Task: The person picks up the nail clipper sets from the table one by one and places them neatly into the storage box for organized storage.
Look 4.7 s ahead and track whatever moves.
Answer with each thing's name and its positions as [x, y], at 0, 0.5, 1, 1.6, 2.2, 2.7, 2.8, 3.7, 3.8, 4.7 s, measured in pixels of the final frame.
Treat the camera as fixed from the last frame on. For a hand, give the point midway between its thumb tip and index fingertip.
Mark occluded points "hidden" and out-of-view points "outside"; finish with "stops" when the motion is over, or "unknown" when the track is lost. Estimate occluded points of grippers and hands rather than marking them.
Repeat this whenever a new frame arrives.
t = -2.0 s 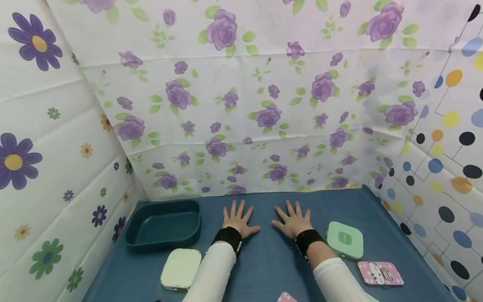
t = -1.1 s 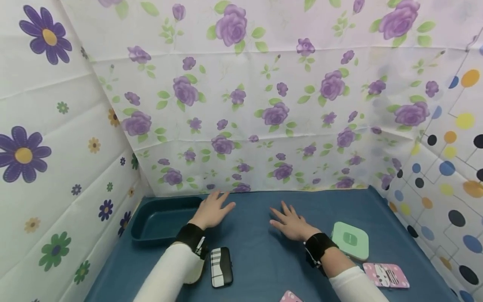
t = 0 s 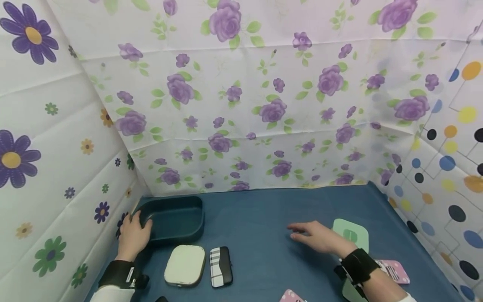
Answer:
dark teal storage box: [168, 220] [168, 220] [168, 220] [184, 216] [209, 213] [225, 214] [230, 215] [258, 215] [259, 215] [271, 224]
left hand: [145, 214] [133, 217] [131, 219] [148, 213] [175, 211] [193, 212] [196, 213] [223, 214] [223, 213] [236, 227]
right hand: [284, 229] [291, 232] [292, 234] [294, 236] [294, 237] [295, 238] [294, 239] [301, 233] [303, 233] [315, 225]

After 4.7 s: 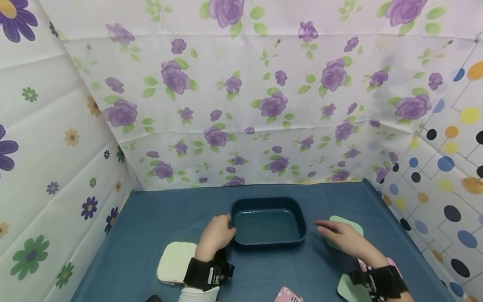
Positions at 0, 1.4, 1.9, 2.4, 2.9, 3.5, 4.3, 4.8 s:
mint green square case: [346, 231] [344, 234] [345, 234] [344, 236] [343, 238] [340, 236] [338, 230] [338, 216]
right hand: [312, 223] [338, 226] [342, 228] [341, 230] [340, 230] [338, 226] [342, 221] [342, 211]

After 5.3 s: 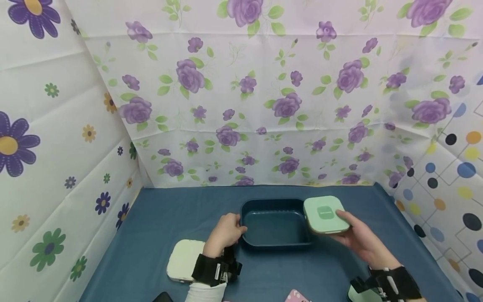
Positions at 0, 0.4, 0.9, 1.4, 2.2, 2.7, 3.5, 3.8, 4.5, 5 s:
mint green square case: [326, 215] [302, 214] [277, 217] [266, 221] [263, 221] [260, 223] [260, 226] stops
right hand: [330, 208] [307, 210] [287, 210] [274, 211] [271, 211] [270, 213] [270, 217] [267, 220] stops

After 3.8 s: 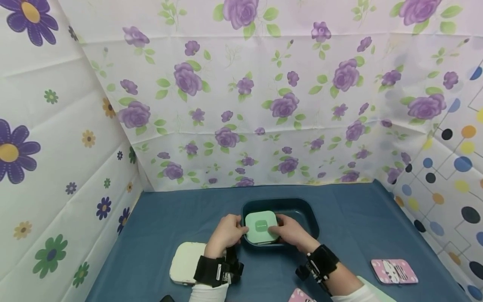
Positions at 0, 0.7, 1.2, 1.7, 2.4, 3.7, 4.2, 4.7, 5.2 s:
left hand: [245, 226] [245, 222] [244, 221] [244, 221] [244, 219] [243, 219] [225, 216] [202, 250] [198, 256]
right hand: [268, 220] [264, 224] [265, 222] [269, 216] [281, 204] [315, 224] stops

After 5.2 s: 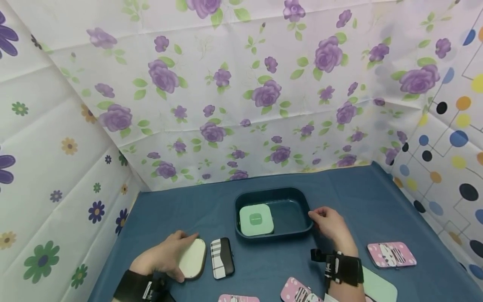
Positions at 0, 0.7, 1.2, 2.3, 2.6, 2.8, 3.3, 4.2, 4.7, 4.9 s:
cream square case: [187, 258] [185, 260] [181, 264] [186, 251] [191, 246] [192, 238] [201, 222] [239, 211] [261, 209] [265, 211]
left hand: [191, 252] [191, 254] [189, 253] [185, 233] [187, 227] [186, 221] [190, 208] [227, 201] [247, 200] [251, 201]

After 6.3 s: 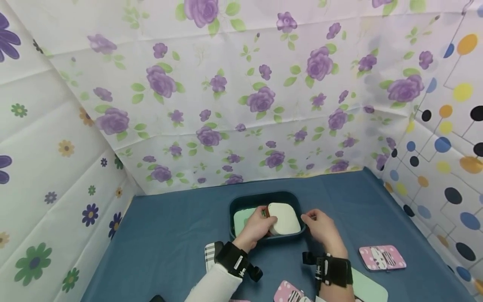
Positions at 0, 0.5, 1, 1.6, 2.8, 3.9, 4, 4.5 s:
left hand: [269, 210] [272, 214] [270, 213] [268, 217] [262, 213] [210, 245] [207, 247] [204, 253]

